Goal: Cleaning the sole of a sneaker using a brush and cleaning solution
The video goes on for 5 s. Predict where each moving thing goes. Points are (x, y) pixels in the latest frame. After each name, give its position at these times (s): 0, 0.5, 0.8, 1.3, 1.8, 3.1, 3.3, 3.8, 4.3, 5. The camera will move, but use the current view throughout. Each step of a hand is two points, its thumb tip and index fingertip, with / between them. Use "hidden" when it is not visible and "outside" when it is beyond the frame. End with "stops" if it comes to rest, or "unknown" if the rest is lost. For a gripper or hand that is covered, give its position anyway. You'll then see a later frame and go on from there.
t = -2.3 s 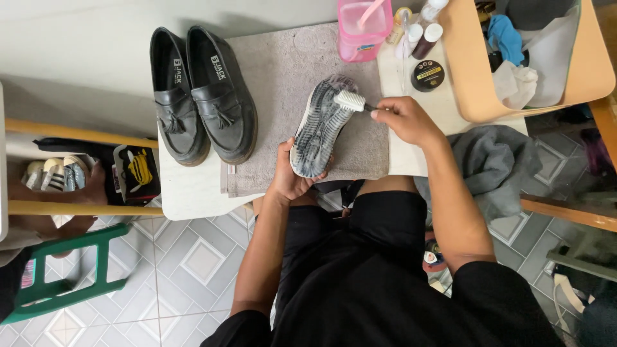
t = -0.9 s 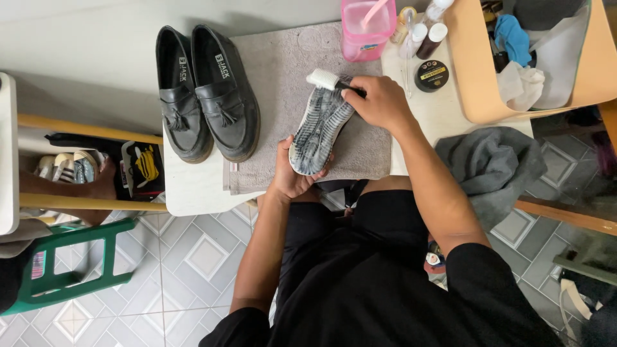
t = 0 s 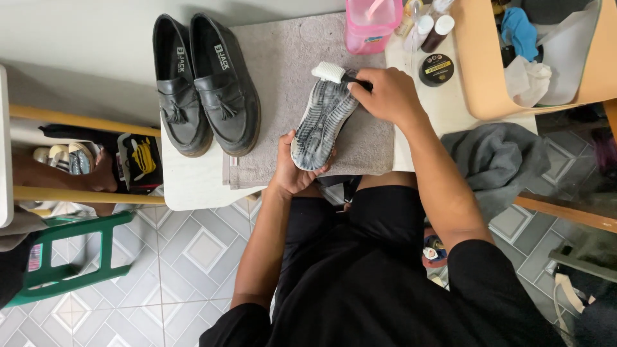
white brush with black handle: (344, 78) (354, 69) (361, 80) (377, 86) (368, 72) (382, 86) (374, 95) (366, 112) (343, 139) (340, 153)
right hand: (352, 87)/(358, 94) (359, 78)/(366, 86) (367, 88)/(369, 95) (381, 94)/(385, 104) (370, 80)/(374, 88) (387, 96)/(391, 104) (382, 103)/(385, 111) (372, 122)/(376, 126) (351, 148)/(356, 146) (349, 160)/(357, 160)

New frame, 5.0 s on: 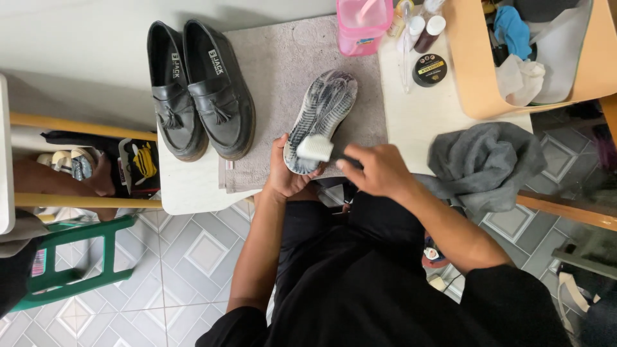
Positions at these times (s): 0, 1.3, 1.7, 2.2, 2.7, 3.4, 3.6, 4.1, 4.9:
white brush with black handle: (333, 155) (310, 158) (310, 150) (334, 128) (334, 125) (337, 98) (342, 80) (350, 68) (369, 80)
right hand: (342, 162)/(350, 163) (319, 167)/(327, 161) (320, 152)/(330, 151) (341, 137)/(348, 137) (341, 131)/(350, 133) (342, 103)/(351, 109) (344, 89)/(356, 96) (355, 76)/(363, 87) (373, 86)/(376, 98)

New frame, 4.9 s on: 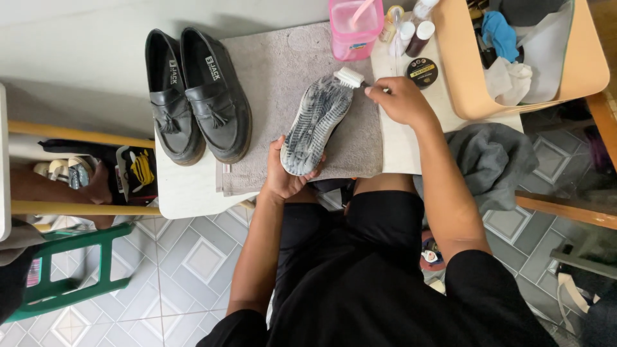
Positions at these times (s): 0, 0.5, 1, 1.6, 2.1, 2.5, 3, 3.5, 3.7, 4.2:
white brush with black handle: (363, 85) (358, 81) (351, 99) (358, 115) (364, 111) (356, 114) (335, 116) (345, 84) (348, 79) (365, 18)
right hand: (368, 91)/(371, 102) (360, 88)/(366, 98) (357, 104)/(371, 117) (360, 123)/(366, 127) (368, 120)/(375, 125) (362, 122)/(370, 126) (341, 122)/(347, 125) (349, 90)/(361, 99) (354, 87)/(364, 97) (368, 23)/(378, 19)

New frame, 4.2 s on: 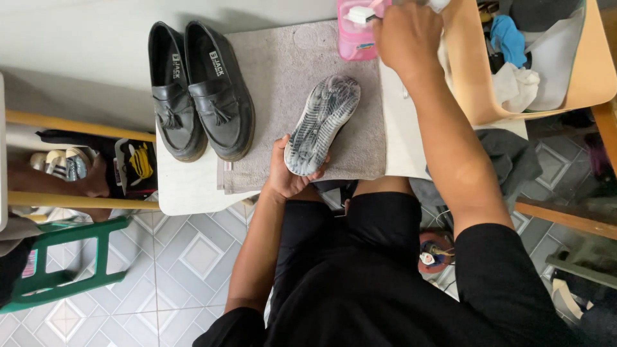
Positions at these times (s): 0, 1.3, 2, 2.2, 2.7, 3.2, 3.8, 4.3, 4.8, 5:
white brush with black handle: (373, 17) (363, 103) (361, 120) (364, 115) (379, 99) (351, 118) (354, 95) (347, 99) (334, 102) (352, 83)
right hand: (375, 22)/(386, 19) (368, 112)/(369, 111) (370, 130)/(372, 127) (371, 125)/(372, 124) (387, 107)/(388, 111) (361, 124)/(364, 124) (361, 102)/(362, 102) (353, 105)/(356, 103) (343, 105)/(350, 108) (359, 91)/(370, 99)

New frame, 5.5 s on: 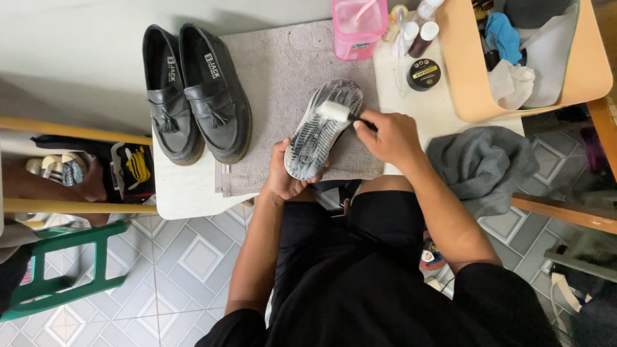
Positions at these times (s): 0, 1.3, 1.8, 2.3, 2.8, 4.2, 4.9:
white brush with black handle: (349, 118) (371, 86) (379, 90) (375, 94) stops
right hand: (357, 123)/(364, 126) (375, 94)/(380, 97) (383, 111)/(390, 91) (344, 235)/(344, 234) (339, 233)/(341, 232) stops

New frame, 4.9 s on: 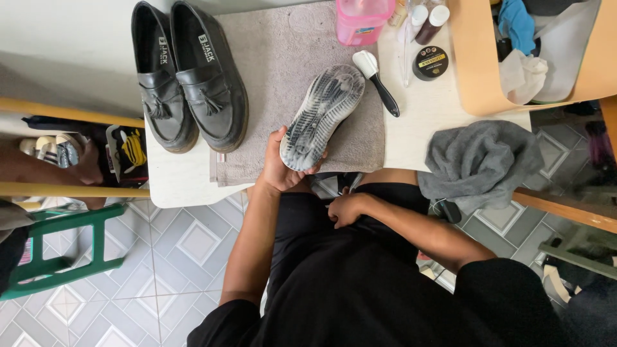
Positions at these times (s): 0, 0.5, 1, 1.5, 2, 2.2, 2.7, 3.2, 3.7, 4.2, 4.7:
white brush with black handle: (376, 82) (376, 82) (377, 81) (355, 116) (364, 98) (371, 93) (346, 119) (322, 154) (321, 159) (310, 165) (313, 150)
right hand: (333, 227)/(340, 223) (338, 204)/(332, 207) (380, 98)/(395, 81) (363, 126)/(367, 131) (366, 110)/(375, 122) (373, 103)/(383, 114) (353, 122)/(360, 141) (328, 162)/(346, 170) (323, 172)/(340, 175) (315, 175)/(335, 177) (319, 159)/(337, 162)

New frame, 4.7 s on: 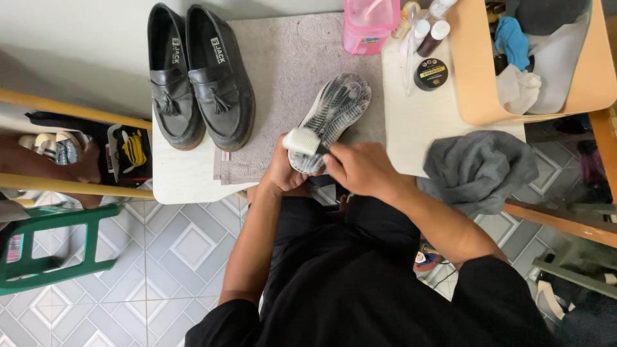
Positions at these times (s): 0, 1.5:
white brush with black handle: (319, 149) (361, 101)
right hand: (324, 159)/(341, 163) (362, 112)/(376, 126)

